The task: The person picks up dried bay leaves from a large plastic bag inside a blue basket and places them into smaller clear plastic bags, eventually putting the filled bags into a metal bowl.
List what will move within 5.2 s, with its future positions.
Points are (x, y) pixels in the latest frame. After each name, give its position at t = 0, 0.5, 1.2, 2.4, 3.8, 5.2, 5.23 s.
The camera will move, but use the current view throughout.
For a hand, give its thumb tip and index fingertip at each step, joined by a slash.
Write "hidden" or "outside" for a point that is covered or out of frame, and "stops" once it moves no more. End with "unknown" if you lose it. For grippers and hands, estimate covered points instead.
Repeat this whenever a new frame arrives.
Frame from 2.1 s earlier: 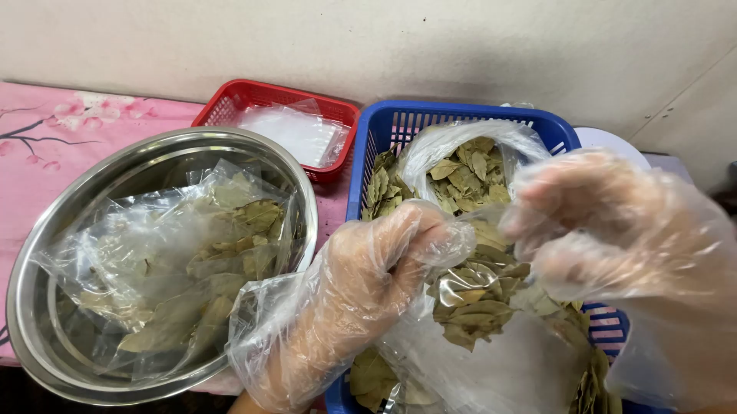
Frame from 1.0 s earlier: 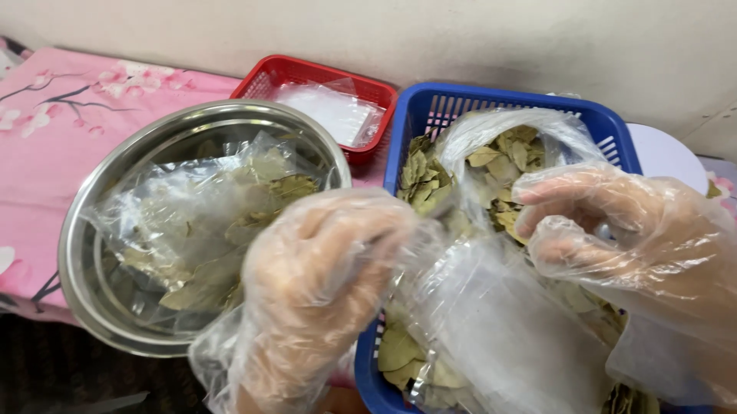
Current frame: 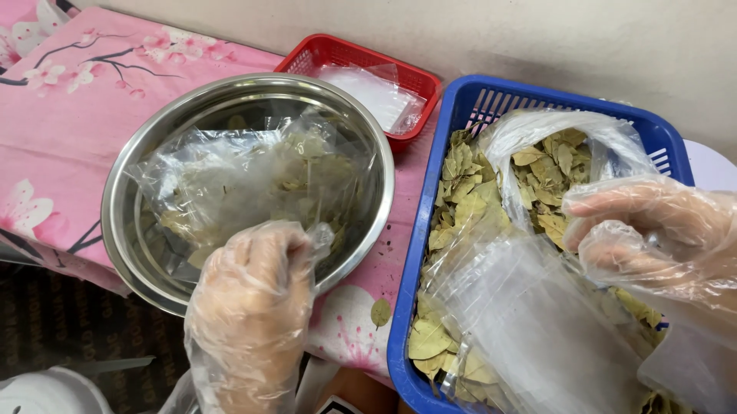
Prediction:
clear bag filled with bay leaves: (328, 195) (333, 214) hidden (253, 286) (294, 247) stops
round metal bowl: (246, 195) (246, 195) (246, 195) (275, 217) (295, 180) stops
left hand: (299, 241)/(300, 242) (332, 263)/(297, 247) (437, 246)/(381, 187) (255, 335)/(291, 319) (425, 295)/(438, 278) (527, 227)/(505, 233) (533, 244)/(509, 211)
right hand: (594, 241)/(572, 213) (588, 255)/(564, 221) (561, 291)/(555, 236) (578, 279)/(556, 228) (592, 259)/(573, 213) (709, 243)/(674, 212) (681, 237)/(663, 218)

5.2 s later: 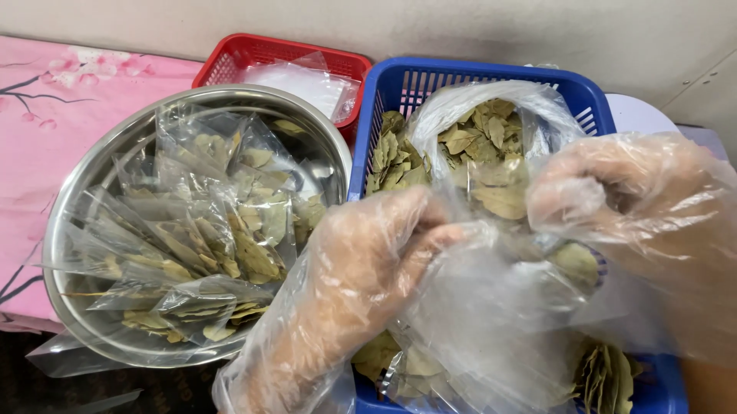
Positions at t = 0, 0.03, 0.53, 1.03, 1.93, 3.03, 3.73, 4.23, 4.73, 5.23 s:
small clear plastic bag: (507, 270) (507, 264) (512, 220) (485, 273) (504, 295) (504, 290) (489, 275) (491, 271) (482, 236) (482, 240)
left hand: (460, 229)/(445, 234) (469, 246)/(443, 212) (474, 208)/(475, 161) (422, 196)/(444, 191) (471, 265)/(451, 160) (509, 226)/(530, 225) (463, 227)/(481, 223) (493, 264)/(507, 273) (473, 233)/(495, 248) (479, 249)/(490, 239)
right hand: (646, 212)/(612, 184) (619, 210)/(601, 192) (518, 143)/(538, 209) (566, 243)/(555, 235) (642, 233)/(560, 244) (496, 292)/(644, 261) (505, 298)/(531, 240) (501, 265)/(516, 249) (525, 174)/(515, 124) (497, 225)/(484, 164)

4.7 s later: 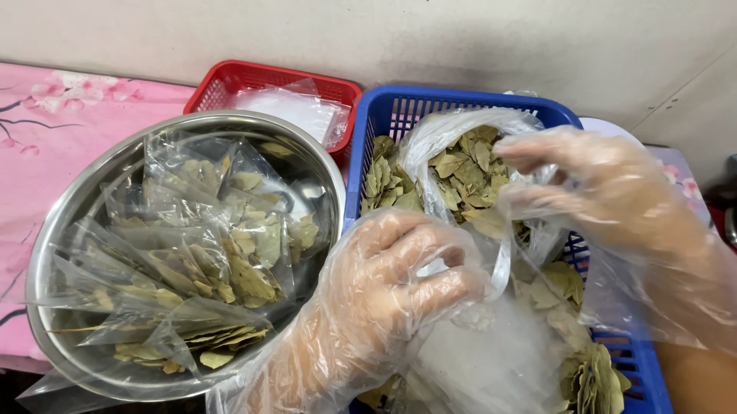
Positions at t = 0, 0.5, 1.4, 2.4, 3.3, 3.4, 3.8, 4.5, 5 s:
small clear plastic bag: (472, 270) (472, 273) (477, 280) (470, 293) (478, 294) (477, 293) (477, 293) (483, 295) (483, 292)
bunch of dried bay leaves: hidden hidden (520, 172) (496, 244) (510, 243) (503, 247) (498, 251) (491, 257) (490, 249)
left hand: (463, 268)/(485, 282) (469, 281)/(479, 274) (457, 259)/(476, 272) (466, 273)/(455, 221) (448, 257)/(468, 267) (445, 259)/(468, 263) (457, 280)/(465, 258) (441, 257)/(461, 250) (453, 253)/(464, 246)
right hand: (509, 201)/(497, 153) (484, 249)/(469, 190) (522, 181)/(512, 146) (546, 239)/(517, 223) (546, 236)/(548, 215) (562, 235)/(556, 210) (575, 228)/(544, 229) (550, 263)/(526, 232) (524, 261)/(524, 243)

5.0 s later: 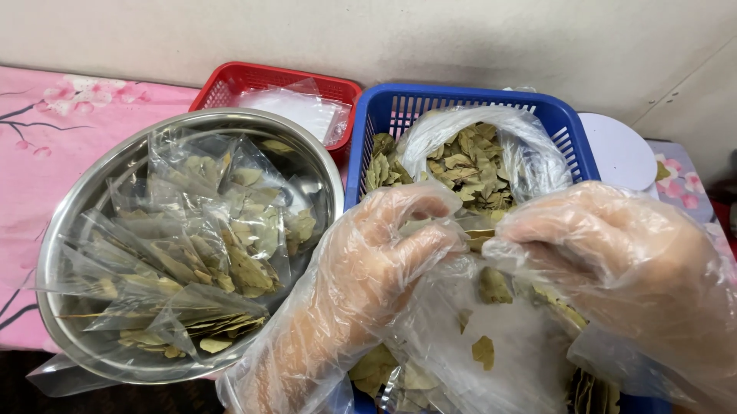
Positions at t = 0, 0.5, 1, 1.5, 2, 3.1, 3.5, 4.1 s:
bunch of dried bay leaves: (481, 239) (489, 248) (490, 245) (484, 251) (487, 261) hidden hidden hidden
bunch of dried bay leaves: hidden hidden hidden hidden hidden (526, 243) (507, 245) (489, 256)
left hand: (446, 244)/(456, 236) (451, 247)/(466, 243) (437, 243)/(462, 237) (451, 243)/(456, 231) (447, 262)/(463, 247) (449, 249)/(458, 228) (442, 258)/(461, 247) (446, 254)/(459, 239)
right hand: (515, 251)/(514, 233) (505, 269)/(522, 255) (553, 253)/(555, 239) (525, 283)/(521, 261) (490, 250)/(469, 191) (568, 259)/(538, 225) (505, 257)/(515, 244) (505, 291)/(509, 264)

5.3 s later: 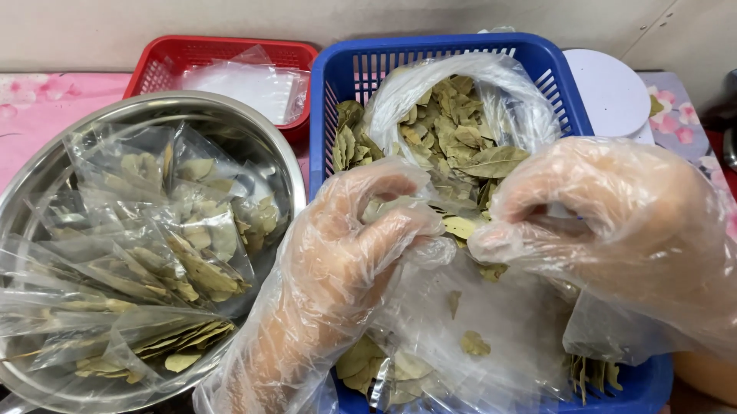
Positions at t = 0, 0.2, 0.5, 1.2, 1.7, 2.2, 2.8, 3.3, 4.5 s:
small clear plastic bag: (466, 267) (464, 266) (475, 265) (474, 268) (475, 266) (476, 271) (474, 270) (468, 269) (483, 273)
bunch of dried bay leaves: hidden hidden hidden (485, 178) (550, 145) (617, 154) (556, 200) (509, 218) (487, 230)
left hand: (417, 243)/(429, 216) (420, 241)/(431, 216) (415, 240)/(428, 214) (397, 236)/(425, 214) (396, 236)/(424, 219) (420, 236)/(427, 206) (420, 230)/(442, 231) (421, 231)/(430, 217) (413, 233)/(436, 228)
right hand: (477, 244)/(502, 221) (469, 246)/(470, 217) (541, 158)/(562, 167) (488, 191)/(476, 173) (511, 161)/(516, 126) (591, 149)/(550, 152) (492, 228)/(503, 180) (470, 242)/(479, 221) (474, 231)/(477, 203)

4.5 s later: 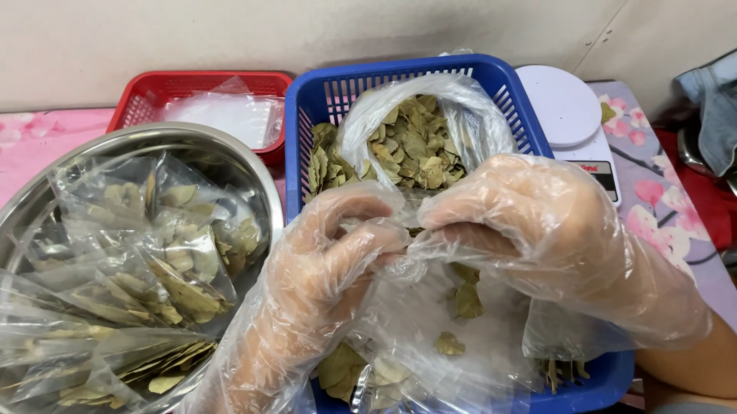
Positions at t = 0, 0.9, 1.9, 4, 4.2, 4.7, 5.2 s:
bunch of dried bay leaves: (443, 236) (428, 232) (426, 235) (419, 242) (418, 242) (418, 240) (414, 236)
single dried bay leaf: hidden hidden hidden hidden (455, 212) (470, 214) (429, 234)
left hand: (379, 243)/(399, 238) (375, 233)/(387, 226) (377, 232)/(387, 225) (360, 236)/(381, 231) (362, 237)/(381, 232) (367, 240)/(384, 230) (371, 236)/(382, 228)
right hand: (432, 237)/(433, 212) (455, 264)/(461, 229) (504, 184)/(466, 152) (466, 225)/(462, 179) (470, 222)/(456, 211) (519, 211)/(487, 179) (459, 253)/(442, 222)

